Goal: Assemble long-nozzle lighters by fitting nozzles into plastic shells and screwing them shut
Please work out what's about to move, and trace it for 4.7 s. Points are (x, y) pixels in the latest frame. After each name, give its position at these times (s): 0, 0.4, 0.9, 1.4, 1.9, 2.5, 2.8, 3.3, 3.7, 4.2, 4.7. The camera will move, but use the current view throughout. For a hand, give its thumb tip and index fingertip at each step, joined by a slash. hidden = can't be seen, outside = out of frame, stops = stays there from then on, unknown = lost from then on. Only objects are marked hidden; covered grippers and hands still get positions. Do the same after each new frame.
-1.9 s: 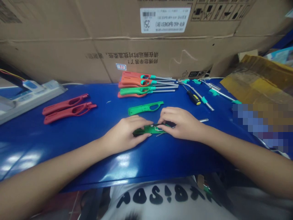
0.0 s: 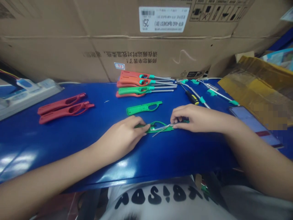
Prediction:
right hand: (175, 126)/(175, 126) (172, 124)/(170, 127) (170, 125)/(170, 128) (169, 124)/(170, 127) (171, 124)/(175, 129) (176, 127)/(175, 131) (172, 131)/(174, 136) (158, 130)/(156, 128) stops

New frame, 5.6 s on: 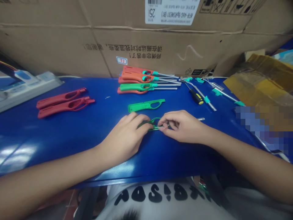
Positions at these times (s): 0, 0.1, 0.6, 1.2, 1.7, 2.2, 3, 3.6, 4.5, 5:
right hand: (163, 128)/(159, 129) (163, 127)/(160, 128) (162, 124)/(160, 127) (161, 127)/(161, 129) (162, 128)/(160, 127) (165, 124)/(163, 127) (166, 127)/(165, 129) (167, 128)/(165, 129) (165, 128)/(165, 128) (167, 118)/(163, 119)

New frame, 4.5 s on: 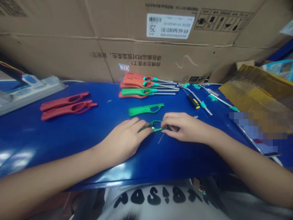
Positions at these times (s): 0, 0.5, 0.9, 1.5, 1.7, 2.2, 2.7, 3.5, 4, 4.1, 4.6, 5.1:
small teal plastic trigger: hidden hidden hidden (212, 94) (201, 87) (174, 111) (161, 118) (155, 125) (154, 125) (154, 126) (153, 131) (154, 131)
left hand: (142, 135)/(153, 131) (141, 134)/(154, 131) (139, 133)/(152, 130) (139, 132)/(153, 130) (139, 132)/(154, 130) (140, 133)/(153, 130) (142, 132)/(153, 130) (142, 132)/(155, 131) (144, 131)/(151, 127) (144, 132)/(151, 124) (152, 130)/(150, 127) (151, 130)/(151, 129)
right hand: (163, 131)/(163, 131) (166, 122)/(162, 123) (212, 99)/(209, 94) (208, 98)/(206, 95) (196, 90)/(196, 91) (177, 104)/(174, 106) (167, 118)/(168, 119) (161, 125)/(161, 128) (161, 127)/(159, 129) (161, 128)/(160, 130) (158, 132)/(157, 133) (159, 132)/(159, 131)

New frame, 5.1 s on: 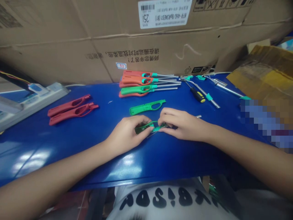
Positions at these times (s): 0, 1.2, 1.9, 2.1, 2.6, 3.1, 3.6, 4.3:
green lighter shell half with metal nozzle: (153, 127) (152, 125) (153, 126) (153, 126) (153, 126) (153, 125) (152, 126) (158, 123)
small teal plastic trigger: (156, 129) (149, 125) (150, 126) (150, 126) (151, 126) (149, 125) (148, 125) (159, 123)
left hand: (153, 128)/(153, 127) (148, 127)/(151, 120) (149, 126)/(153, 122) (150, 127)/(153, 122) (152, 128)/(153, 122) (149, 127)/(150, 122) (148, 127)/(151, 121) (141, 130)/(150, 120)
right hand: (162, 130)/(161, 129) (162, 129)/(158, 128) (160, 130)/(158, 128) (159, 127)/(159, 128) (160, 126)/(159, 125) (161, 125)/(157, 126) (161, 126)/(156, 127) (218, 83)/(220, 80)

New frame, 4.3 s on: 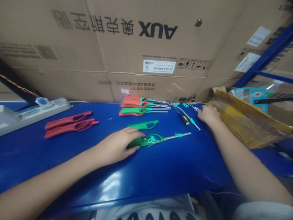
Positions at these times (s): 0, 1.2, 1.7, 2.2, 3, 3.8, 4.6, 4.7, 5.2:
clear lighter gas tank with valve: (201, 111) (144, 132) (143, 131) (145, 137) (143, 142) (143, 137) (144, 140) stops
left hand: (138, 146)/(146, 137) (149, 132)/(150, 134) (148, 131)/(147, 138) (149, 142)/(145, 142) (148, 146)/(144, 144) (147, 139)/(150, 138) (148, 142)/(150, 140) stops
right hand: (198, 111)/(200, 109) (158, 143)/(155, 140) (159, 145)/(158, 144) (156, 145)/(158, 146) (158, 145)/(152, 142) (156, 142)/(157, 142) stops

